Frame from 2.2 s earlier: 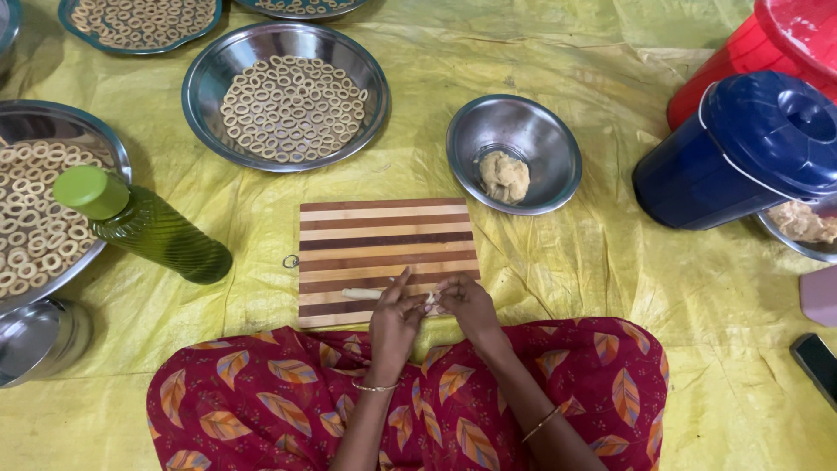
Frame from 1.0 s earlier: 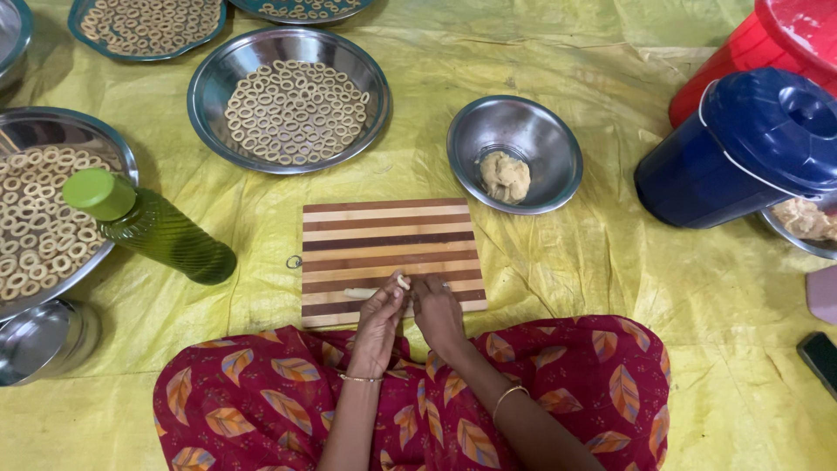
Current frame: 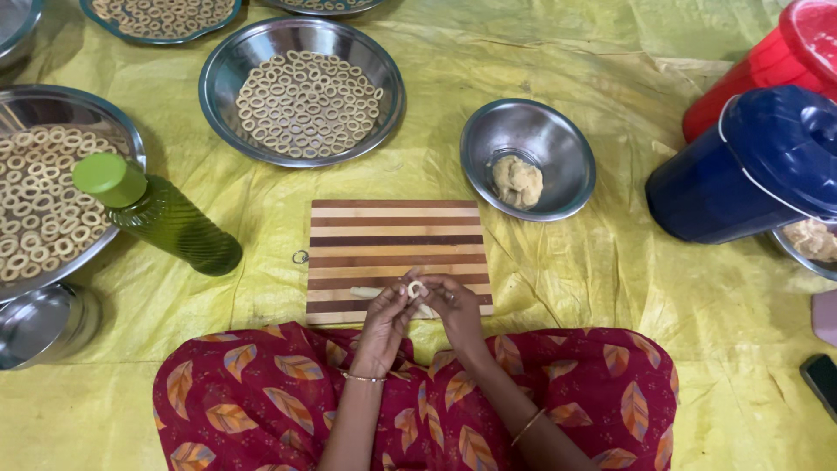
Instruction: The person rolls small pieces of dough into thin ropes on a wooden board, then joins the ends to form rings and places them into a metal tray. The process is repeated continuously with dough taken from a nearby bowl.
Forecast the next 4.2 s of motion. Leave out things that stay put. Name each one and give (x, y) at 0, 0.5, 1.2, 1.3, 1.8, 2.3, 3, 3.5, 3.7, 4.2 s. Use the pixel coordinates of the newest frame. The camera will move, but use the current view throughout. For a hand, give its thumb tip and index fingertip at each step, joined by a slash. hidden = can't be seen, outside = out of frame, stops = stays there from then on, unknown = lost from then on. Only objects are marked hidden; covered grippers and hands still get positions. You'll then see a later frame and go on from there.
small dough ring: (416, 289) (417, 264) (371, 108) (374, 113) (371, 113) (365, 110) hidden hidden hidden hidden
striped wooden board: (399, 259) (399, 259) (399, 259) (399, 259) (399, 259) (399, 259) (404, 264) (408, 267) (419, 269) (435, 267)
left hand: (407, 288)/(410, 287) (314, 216)/(330, 220) (297, 199)/(309, 197) (297, 199)/(309, 197) (298, 198)/(311, 197) (309, 206)/(320, 207) (353, 278)/(341, 274) (317, 285)/(303, 278) (326, 287)/(313, 276) (374, 293)/(376, 271)
right hand: (422, 294)/(418, 282) (430, 275)/(428, 269) (385, 113)/(377, 112) (390, 116)/(380, 117) (391, 117)/(374, 112) (440, 275)/(436, 265) (471, 296)/(466, 284) (489, 291)/(486, 291) (498, 293)/(493, 291) (484, 293)/(477, 291)

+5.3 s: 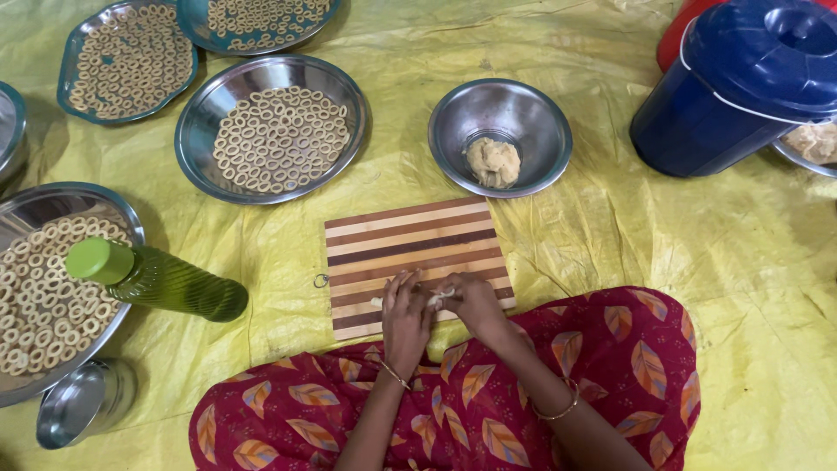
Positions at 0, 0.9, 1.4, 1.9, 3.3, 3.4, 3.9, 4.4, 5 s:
thick dough rope: (421, 300) (420, 301) (414, 300) (412, 296) (401, 293) (406, 290) (399, 282) stops
small dough piece: hidden hidden (453, 287) (427, 274) (435, 276) (438, 275) (456, 266) (410, 298) (416, 327)
left hand: (435, 304)/(430, 295) (437, 305)/(431, 295) (425, 298)/(421, 290) (415, 292)/(401, 265) (430, 294)/(425, 275) (443, 299)/(430, 275) (422, 286)/(427, 274) (411, 297)/(408, 276) (400, 292)/(412, 288)
right hand: (437, 303)/(437, 290) (442, 301)/(443, 294) (458, 286)/(449, 283) (447, 292)/(443, 284) (437, 277)/(434, 270) (442, 275)/(435, 268) (453, 263)/(451, 257) (423, 295)/(416, 286) (446, 251)/(440, 241)

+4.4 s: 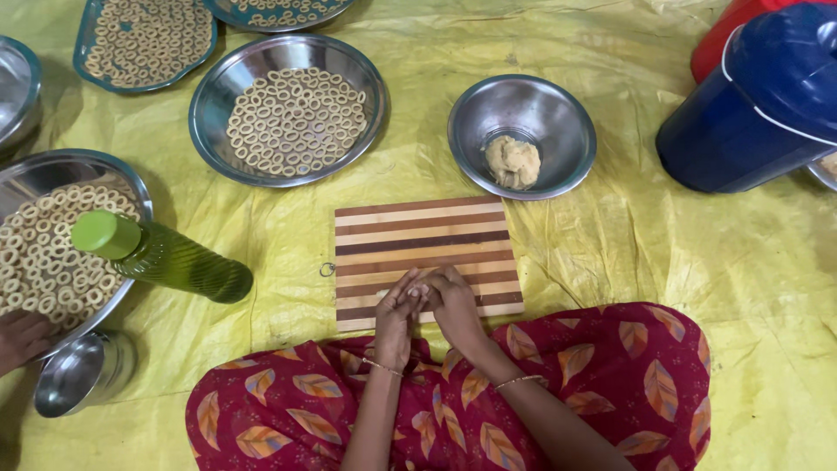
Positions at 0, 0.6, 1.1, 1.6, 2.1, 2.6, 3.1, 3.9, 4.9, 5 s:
thick dough rope: (387, 293) (387, 293) (387, 293) (387, 293) (387, 293) (413, 283) (418, 289) stops
small dough piece: (417, 293) (421, 323) (444, 289) (465, 258) (465, 272) hidden hidden hidden hidden hidden
left hand: (418, 292)/(416, 270) (407, 286)/(420, 283) (407, 296)/(414, 277) (440, 353)/(458, 343) (462, 400)/(489, 397) (461, 304)/(447, 273) (455, 314)/(446, 284) (437, 323)/(445, 290) (430, 322)/(451, 282) (429, 324)/(452, 282)
right hand: (431, 291)/(424, 281) (458, 249)/(453, 238) (402, 291)/(398, 262) (469, 256)/(468, 253) (465, 273)/(465, 264) (461, 285)/(453, 275) (472, 270)/(471, 255) (464, 280)/(462, 265) (463, 296)/(461, 285) (466, 298)/(463, 290)

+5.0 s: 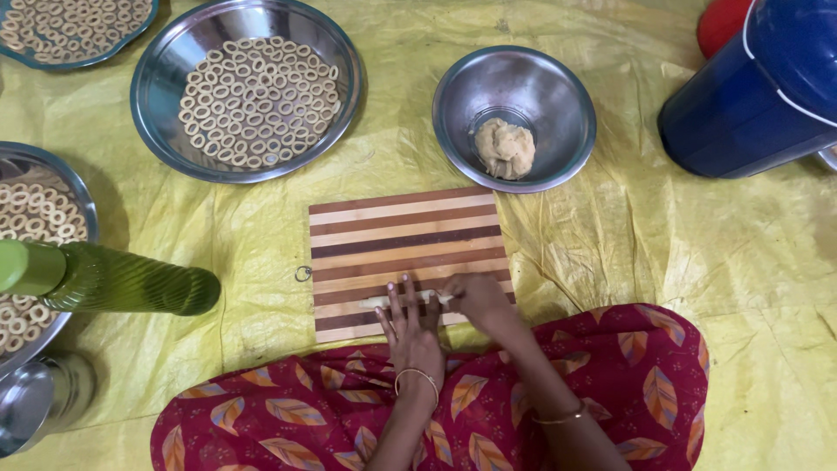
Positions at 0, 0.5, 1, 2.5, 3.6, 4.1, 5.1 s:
thick dough rope: (403, 301) (397, 302) (377, 301) stops
small dough piece: hidden (441, 293) (414, 332) hidden hidden (459, 344) (486, 317)
left hand: (410, 338)/(434, 291) (427, 309)/(428, 307) (395, 301)/(410, 272) (487, 279)/(509, 242) (437, 287)/(475, 254) (443, 295)/(484, 270) (441, 289)/(492, 270)
right hand: (449, 306)/(446, 296) (448, 301)/(443, 286) (412, 331)/(413, 328) (560, 285)/(529, 227) (488, 287)/(475, 237) (492, 287)/(486, 236) (514, 244)/(505, 217)

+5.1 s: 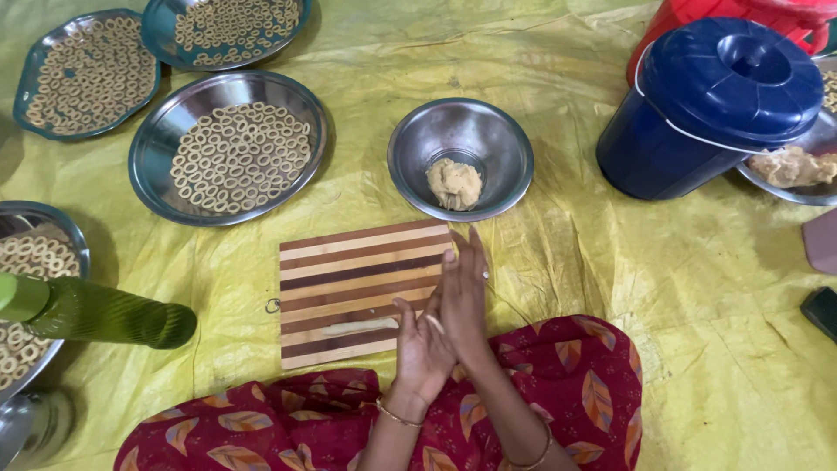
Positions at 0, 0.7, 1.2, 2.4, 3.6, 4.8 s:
small dough piece: (435, 324) (409, 344) (414, 341) hidden (361, 369) hidden
left hand: (392, 300)/(446, 284) (404, 298)/(435, 276) (410, 304)/(439, 293) (372, 340)/(410, 317) (327, 354)/(376, 318) (326, 353)/(364, 315)
right hand: (450, 255)/(450, 234) (419, 281)/(421, 248) (423, 268)/(433, 235) (360, 340)/(368, 329) (329, 306)/(348, 275) (318, 322)/(337, 285)

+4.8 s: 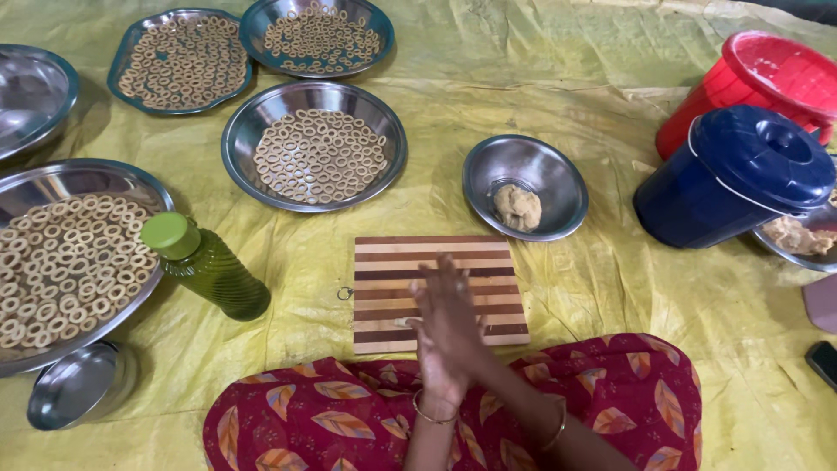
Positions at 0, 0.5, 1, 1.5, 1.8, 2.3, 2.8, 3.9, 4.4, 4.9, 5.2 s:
small dough piece: hidden (442, 350) (442, 348) (443, 347) (424, 333) (474, 305) (466, 306) (467, 311) (442, 307) (442, 318) (445, 325)
left hand: (414, 324)/(443, 297) (411, 321)/(454, 292) (418, 319)/(458, 291) (405, 315)/(458, 284) (379, 312)/(423, 269) (460, 313)/(471, 314) (459, 313)/(460, 308) (461, 319)/(460, 306) (430, 308)/(435, 299) (440, 323)/(443, 318) (443, 328)/(446, 324)
right hand: (416, 292)/(428, 264) (424, 269)/(437, 242) (396, 298)/(408, 265) (447, 261)/(448, 239) (443, 345)/(439, 331) (488, 297)/(485, 291) (483, 313)/(475, 302) (474, 314)/(473, 304) (466, 320)/(453, 308) (461, 332)/(448, 325) (470, 331)/(451, 321)

